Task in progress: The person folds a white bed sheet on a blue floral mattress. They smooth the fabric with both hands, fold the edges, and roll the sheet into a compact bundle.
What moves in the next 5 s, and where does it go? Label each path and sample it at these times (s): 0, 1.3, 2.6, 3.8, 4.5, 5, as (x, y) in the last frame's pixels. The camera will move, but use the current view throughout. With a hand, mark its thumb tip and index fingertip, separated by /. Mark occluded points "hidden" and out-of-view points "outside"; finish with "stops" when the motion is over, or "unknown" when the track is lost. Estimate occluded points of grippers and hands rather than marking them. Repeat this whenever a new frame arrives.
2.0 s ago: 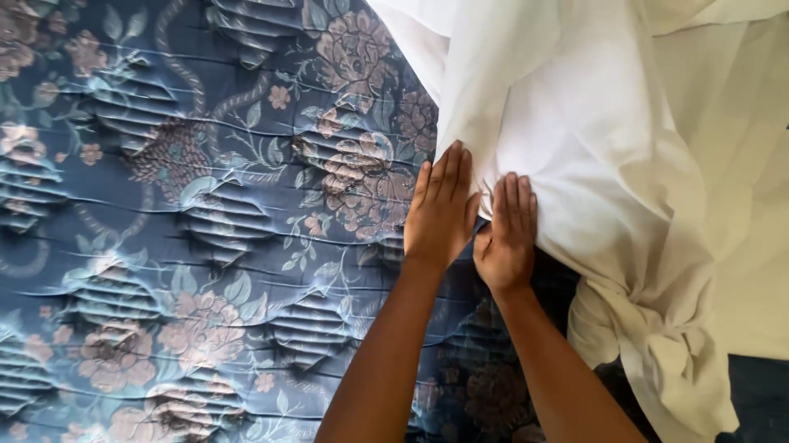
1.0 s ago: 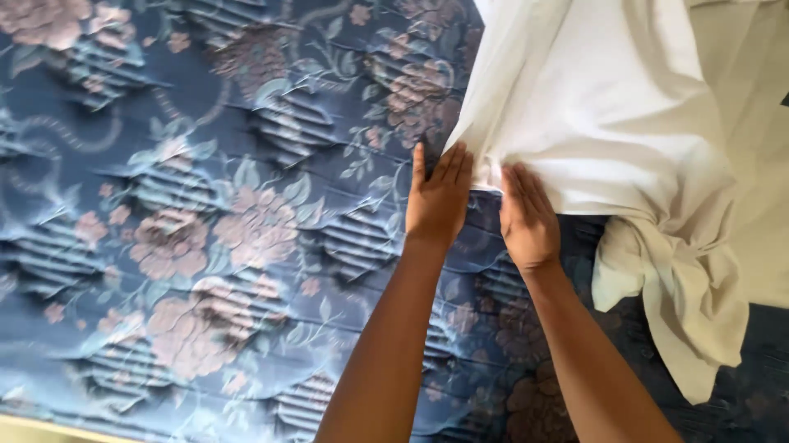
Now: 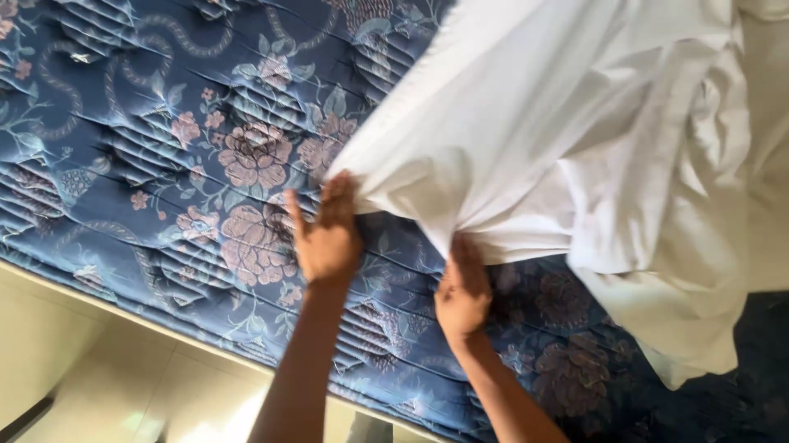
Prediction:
white bed sheet: (592, 123) (585, 210) (623, 289) (617, 208) (615, 226) (596, 244)
left hand: (333, 213)/(347, 176) (571, 342)/(589, 310) outside (553, 267)/(561, 236) (542, 269)/(552, 239) (563, 351)/(588, 317)
right hand: (453, 264)/(452, 237) (605, 361)/(621, 330) outside (596, 259)/(597, 232) (606, 309)/(601, 286) (600, 362)/(616, 339)

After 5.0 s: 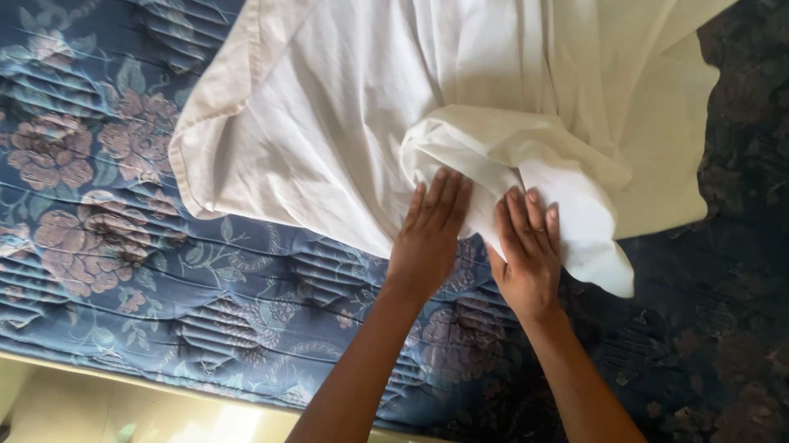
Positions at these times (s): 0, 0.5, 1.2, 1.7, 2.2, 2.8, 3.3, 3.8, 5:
white bed sheet: (456, 86) (476, 54) (497, 25) (478, 17) (483, 26) outside outside outside (538, 90)
left hand: (449, 233)/(464, 181) (527, 179)/(565, 130) (533, 91)/(555, 46) (502, 123)/(524, 74) (509, 130)/(534, 84) (547, 74)/(549, 31) (541, 145)/(528, 94) (583, 166)/(592, 109) (715, 340)/(725, 301)
right hand: (490, 237)/(501, 203) (583, 191)/(604, 156) (585, 87)/(605, 57) (546, 103)/(569, 69) (556, 114)/(576, 81) (606, 69)/(607, 50) (536, 159)/(561, 125) (586, 180)/(600, 148) (694, 349)/(741, 336)

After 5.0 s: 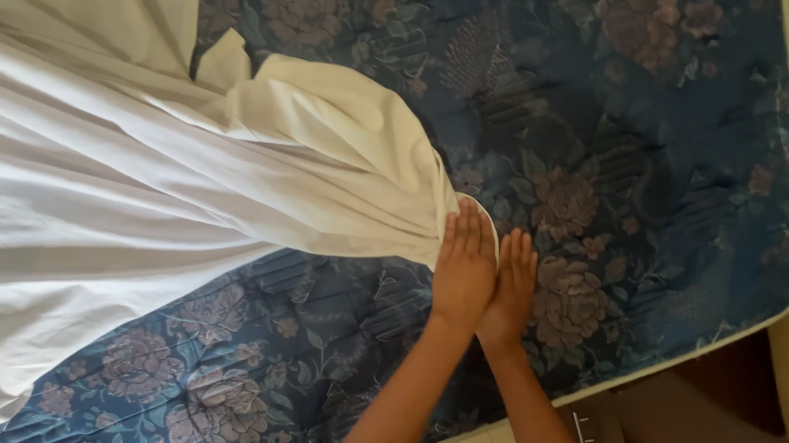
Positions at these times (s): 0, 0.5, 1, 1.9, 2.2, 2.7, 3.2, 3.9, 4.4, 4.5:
white bed sheet: (160, 160) (104, 166) (46, 139) outside outside outside outside outside outside outside
left hand: (490, 250)/(480, 211) (465, 295)/(483, 255) (159, 275)/(125, 239) (86, 287)/(75, 258) (27, 333)/(17, 302) outside outside outside outside outside
right hand: (478, 268)/(509, 233) (503, 271)/(523, 245) (195, 283)/(175, 255) (108, 280)/(90, 262) (57, 316)/(29, 298) outside outside outside outside outside

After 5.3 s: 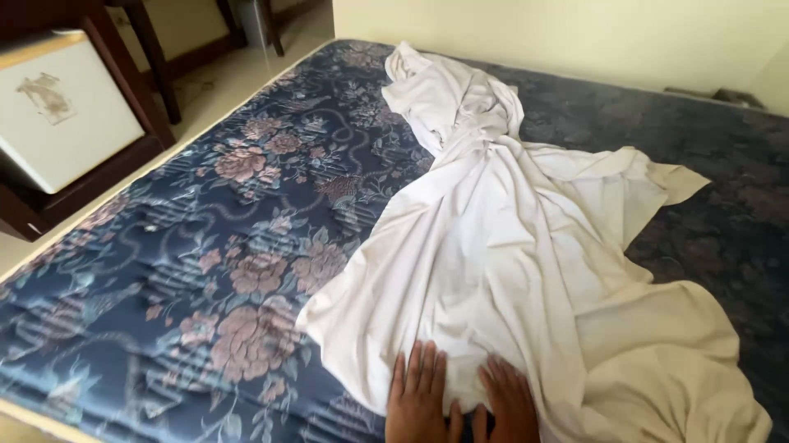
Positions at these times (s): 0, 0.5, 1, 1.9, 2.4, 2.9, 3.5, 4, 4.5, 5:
white bed sheet: (505, 234) (508, 290) (501, 290) (497, 295) (517, 327) (527, 302) (515, 297) (523, 309) (531, 327) (529, 332)
left hand: (457, 404)/(440, 353) outside/(438, 392) outside/(437, 419) outside/(422, 394) outside/(397, 412) outside/(489, 418) outside/(490, 426) outside/(488, 430) outside/(508, 439) outside
right hand: (484, 404)/(484, 368) (486, 440)/(483, 407) outside/(480, 435) outside/(472, 420) outside outside/(537, 433) outside/(553, 423) outside/(639, 441) outside outside

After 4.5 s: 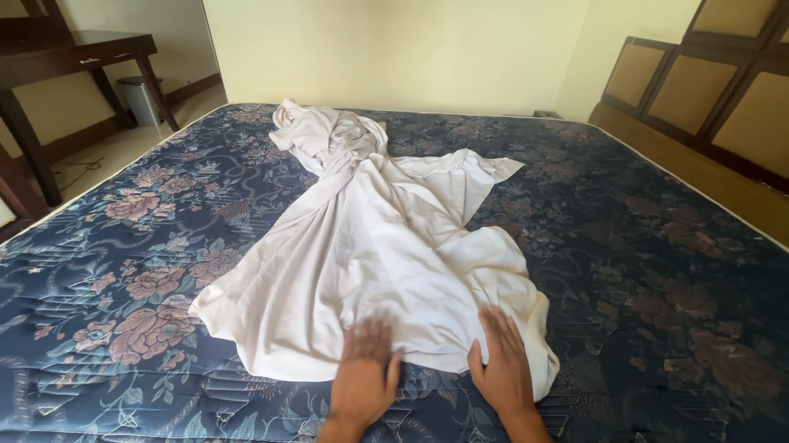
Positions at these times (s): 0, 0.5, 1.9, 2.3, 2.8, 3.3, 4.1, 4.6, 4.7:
white bed sheet: (376, 240) (372, 239) (363, 244) (373, 245) (370, 254) (376, 260) (383, 252) stops
left hand: (395, 353)/(383, 327) (414, 351)/(410, 322) (438, 403)/(435, 356) (442, 400)/(441, 363) (507, 442)/(510, 410) outside/(530, 434) outside/(480, 423) outside/(465, 413) (472, 441)/(470, 407)
right hand: (475, 342)/(483, 312) (460, 348)/(454, 328) (443, 380)/(449, 343) (469, 397)/(452, 349) (574, 402)/(546, 372) (624, 432)/(591, 390) (636, 424)/(606, 393) (623, 434)/(601, 392) outside/(596, 376)

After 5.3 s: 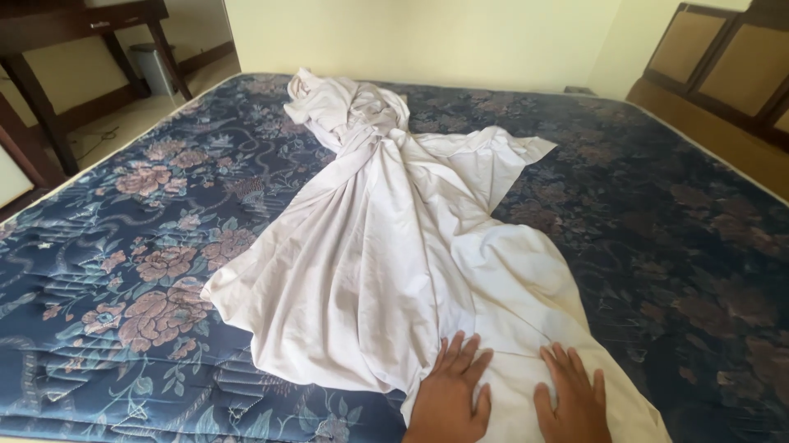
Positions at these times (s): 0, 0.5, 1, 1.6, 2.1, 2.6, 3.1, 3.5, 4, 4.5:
white bed sheet: (401, 240) (401, 239) (417, 240) (442, 243) (426, 237) (434, 236) (435, 239) (445, 232) (442, 225) (416, 224)
left hand: (485, 390)/(487, 354) (488, 386)/(488, 348) (504, 399)/(504, 356) outside/(605, 380) (690, 414)/(646, 353) (693, 383)/(651, 329) (717, 426)/(716, 418) (569, 417)/(581, 399) (422, 365)/(407, 317) (393, 359)/(376, 315)
right hand: (540, 388)/(545, 350) (540, 387)/(542, 351) (542, 393)/(548, 355) (645, 405)/(640, 360) (679, 372)/(663, 334) (684, 349)/(675, 321) (707, 346)/(706, 337) (701, 340)/(691, 333) (435, 347)/(437, 321) (421, 346)/(422, 308)

